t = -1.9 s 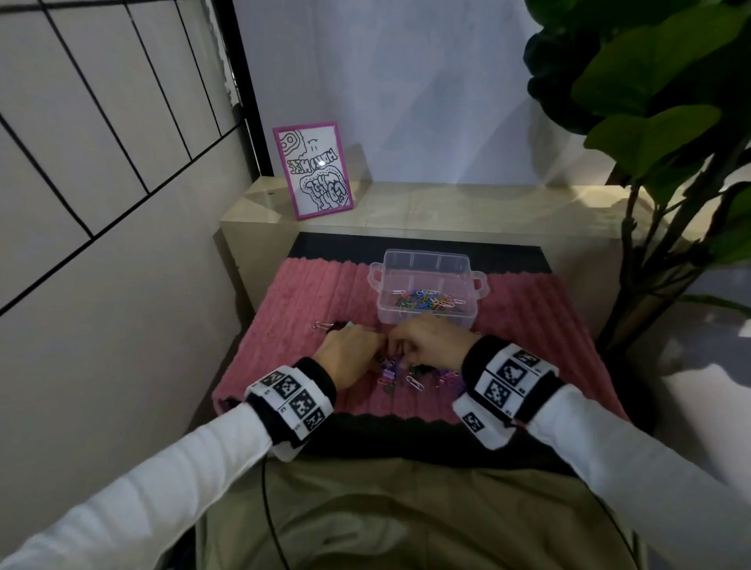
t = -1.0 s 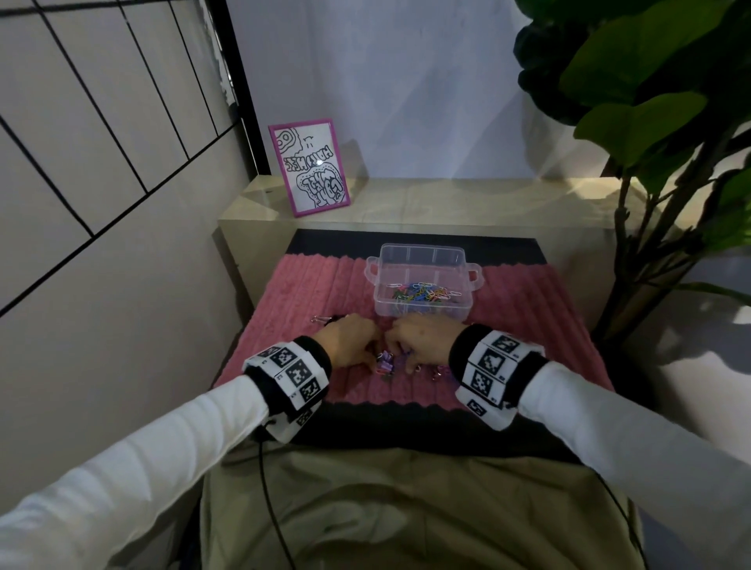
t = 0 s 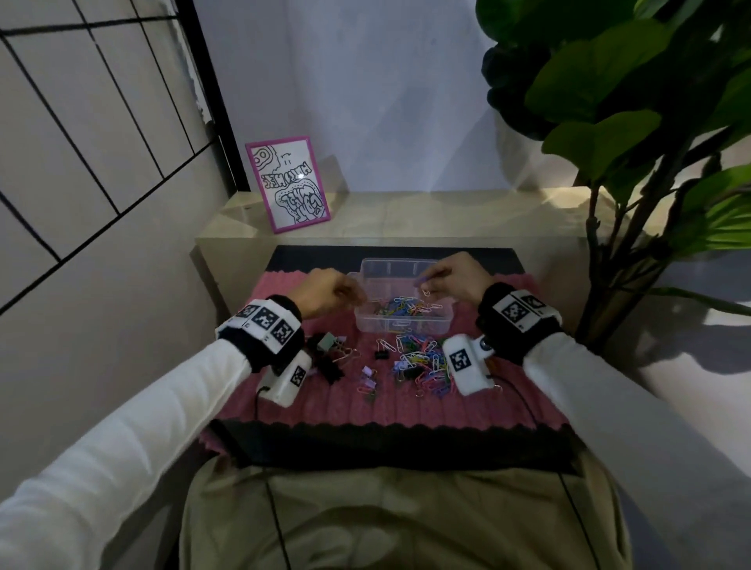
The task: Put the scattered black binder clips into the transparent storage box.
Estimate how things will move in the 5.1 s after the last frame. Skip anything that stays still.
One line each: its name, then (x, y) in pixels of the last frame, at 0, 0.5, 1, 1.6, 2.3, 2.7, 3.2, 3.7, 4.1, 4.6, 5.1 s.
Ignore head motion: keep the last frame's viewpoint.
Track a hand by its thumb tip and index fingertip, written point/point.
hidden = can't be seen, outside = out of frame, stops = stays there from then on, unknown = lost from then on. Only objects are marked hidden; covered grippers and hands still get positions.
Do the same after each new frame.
white paper clip: hidden hidden hidden (420, 321) (429, 306) hidden hidden hidden hidden hidden hidden
pale paper clip: hidden hidden hidden hidden hidden hidden hidden (409, 326) (421, 303) hidden hidden
pink paper clip: hidden hidden hidden hidden hidden hidden hidden hidden hidden (409, 351) (373, 332)
left hand: (342, 299)/(364, 297) (368, 386)/(382, 376) (360, 383)/(372, 354) (388, 334)/(395, 333) (378, 325)/(384, 319) (378, 288)/(389, 282) (381, 342)/(380, 337) (380, 356)/(384, 345) (387, 346)/(394, 337) (404, 356)/(408, 348) (367, 339)/(376, 332)
right hand: (425, 289)/(417, 287) (400, 338)/(390, 339) (408, 353)/(406, 351) (416, 325)/(420, 319) (426, 303)/(429, 301) (413, 290)/(405, 288) (407, 338)/(393, 334) (407, 334)/(405, 329) (420, 301)/(419, 294) (425, 295)/(422, 290) (422, 310)/(416, 303)

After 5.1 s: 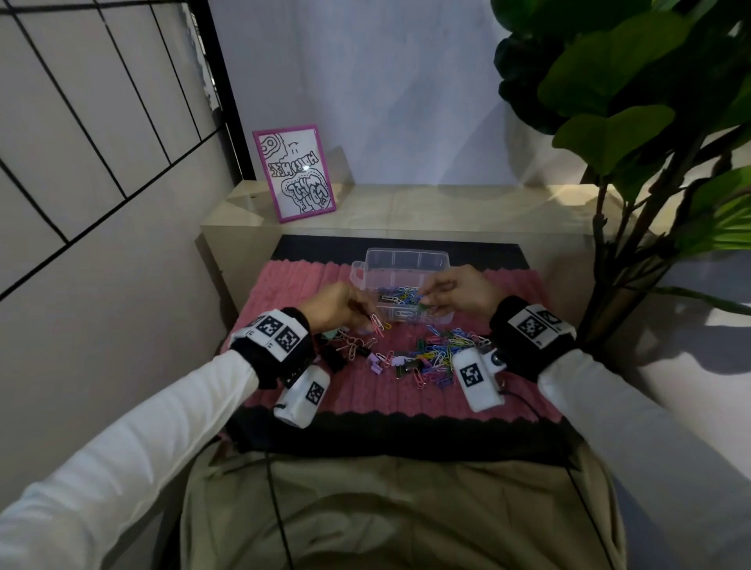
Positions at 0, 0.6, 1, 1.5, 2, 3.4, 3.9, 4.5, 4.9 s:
pink paper clip: (377, 322) (390, 269) hidden hidden hidden hidden hidden hidden hidden
blue paper clip: hidden hidden (415, 349) (425, 341) (428, 281) hidden hidden hidden hidden
left hand: (370, 329)/(379, 323) (382, 272)/(387, 266) (376, 285)/(386, 278) (380, 297)/(389, 294) (331, 319)/(342, 316) (401, 338)/(406, 334) (401, 343)/(398, 345) (377, 281)/(393, 269) (405, 356)/(408, 355)
right hand: (426, 302)/(420, 295) (430, 331)/(420, 330) (422, 355)/(405, 342) (424, 354)/(421, 345) (428, 286)/(429, 282) (430, 303)/(427, 302) (443, 299)/(438, 297) (433, 285)/(419, 279) (424, 316)/(419, 317)

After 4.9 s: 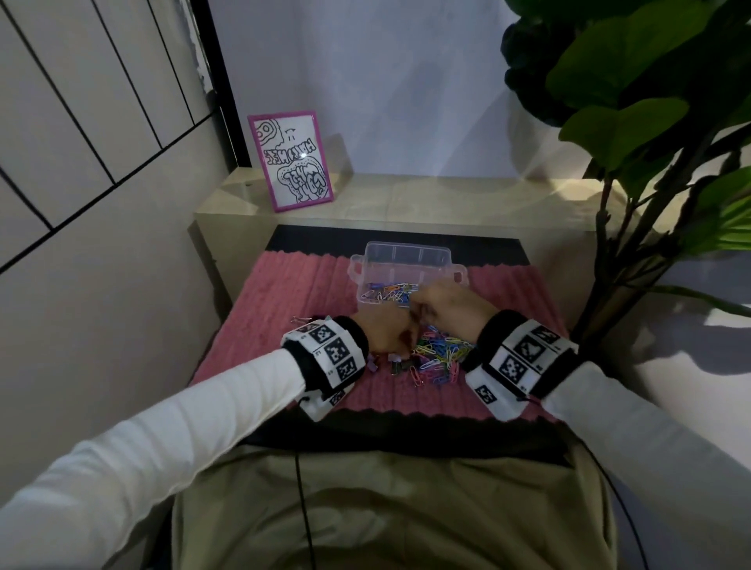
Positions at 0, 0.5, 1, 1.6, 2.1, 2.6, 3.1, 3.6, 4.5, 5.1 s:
white paper clip: hidden (399, 331) (399, 289) hidden hidden hidden hidden hidden hidden hidden
left hand: (402, 352)/(405, 351) (393, 335)/(395, 330) (391, 291)/(395, 287) (384, 303)/(398, 307) (418, 335)/(410, 326) (398, 333)/(404, 321) (394, 321)/(394, 316) (376, 268)/(390, 258) (398, 347)/(404, 346) (386, 327)/(393, 325)
right hand: (422, 312)/(417, 313) (416, 344)/(412, 338) (428, 299)/(431, 292) (443, 289)/(432, 289) (429, 327)/(426, 324) (439, 322)/(433, 323) (436, 318)/(432, 316) (430, 276)/(425, 273) (440, 327)/(430, 329) (428, 346)/(415, 333)

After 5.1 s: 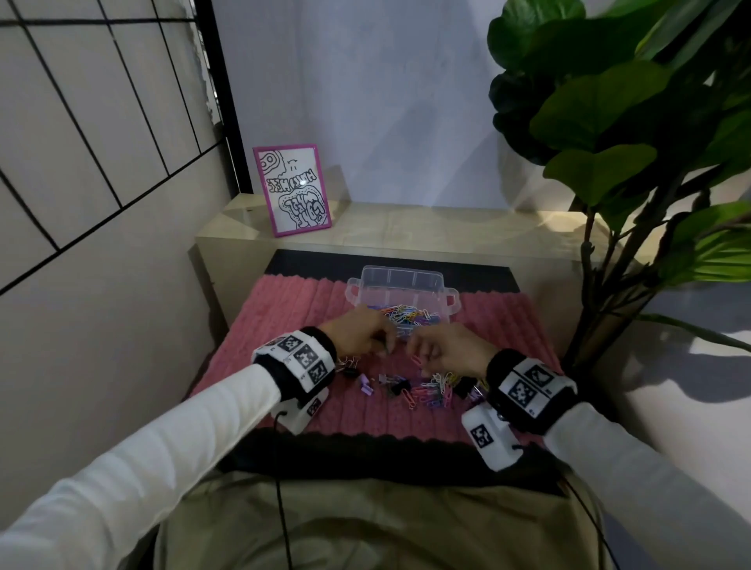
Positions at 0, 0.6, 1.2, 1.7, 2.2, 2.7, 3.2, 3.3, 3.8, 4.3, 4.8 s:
pink paper clip: (418, 360) (419, 293) hidden hidden hidden hidden hidden hidden hidden hidden hidden
red paper clip: hidden hidden hidden (419, 386) (419, 351) (424, 340) (442, 320) (448, 319) hidden hidden hidden
left hand: (381, 351)/(388, 349) (379, 288)/(390, 287) (382, 368)/(390, 378) (374, 361)/(385, 357) (396, 404)/(395, 379) (394, 352)/(401, 347) (402, 376)/(406, 375) (401, 376)/(404, 372) (386, 304)/(391, 299) (390, 349)/(400, 346) (401, 368)/(405, 363)
right hand: (422, 370)/(409, 357) (422, 296)/(414, 280) (423, 372)/(415, 373) (419, 401)/(412, 381) (427, 350)/(426, 346) (430, 335)/(430, 332) (445, 315)/(440, 313) (451, 313)/(448, 310) (418, 296)/(415, 298) (427, 365)/(413, 355) (423, 363)/(420, 362)

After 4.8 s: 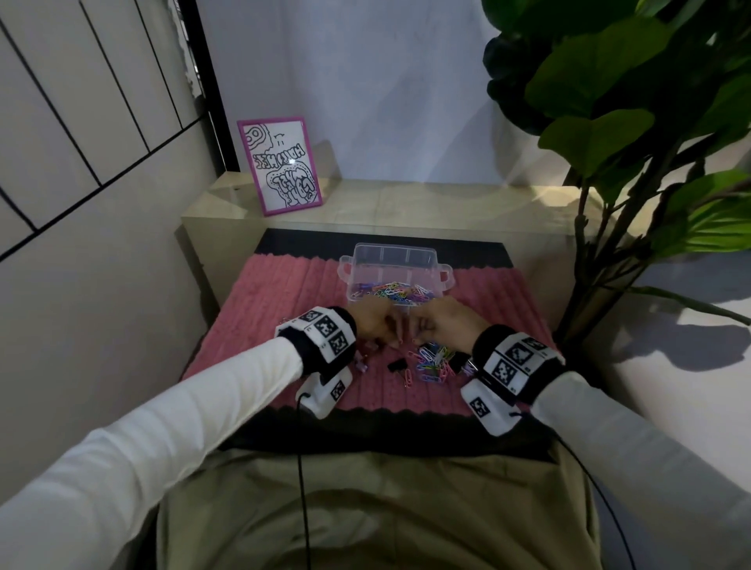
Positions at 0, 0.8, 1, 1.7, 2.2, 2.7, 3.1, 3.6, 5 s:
pink paper clip: hidden hidden hidden hidden (424, 313) (418, 284) hidden hidden hidden
left hand: (395, 344)/(400, 339) (412, 360)/(411, 355) (404, 361)/(407, 356) (367, 258)/(373, 252) (352, 270)/(366, 270) (391, 364)/(399, 365) (402, 340)/(425, 324) (415, 354)/(433, 326) (368, 337)/(368, 333)
right hand: (417, 338)/(414, 337) (417, 270)/(417, 270) (410, 273)/(406, 273) (407, 362)/(402, 348) (428, 318)/(428, 316) (421, 281)/(419, 277) (417, 279)/(405, 279) (419, 297)/(414, 289) (430, 298)/(424, 297)

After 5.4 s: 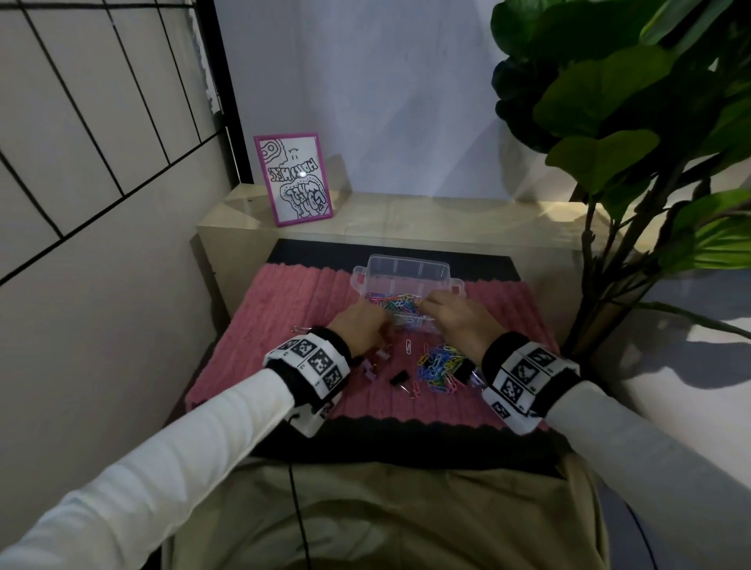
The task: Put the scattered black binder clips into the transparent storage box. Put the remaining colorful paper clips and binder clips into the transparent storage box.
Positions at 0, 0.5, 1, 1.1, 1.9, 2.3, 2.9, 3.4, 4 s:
white paper clip: hidden hidden hidden hidden hidden hidden hidden (423, 361) (390, 350)
left hand: (378, 336)/(386, 334) (414, 341)/(412, 339) (406, 350)/(412, 342) (402, 348)/(407, 341) (395, 290)/(396, 286) (390, 280)/(402, 285) (436, 369)/(437, 349) (421, 368)/(423, 356) (391, 343)/(394, 338)
right hand: (441, 319)/(421, 311) (429, 359)/(426, 364) (446, 319)/(446, 313) (440, 305)/(440, 302) (431, 362)/(422, 357) (449, 339)/(449, 332) (436, 288)/(431, 281) (445, 303)/(430, 299) (431, 373)/(420, 352)

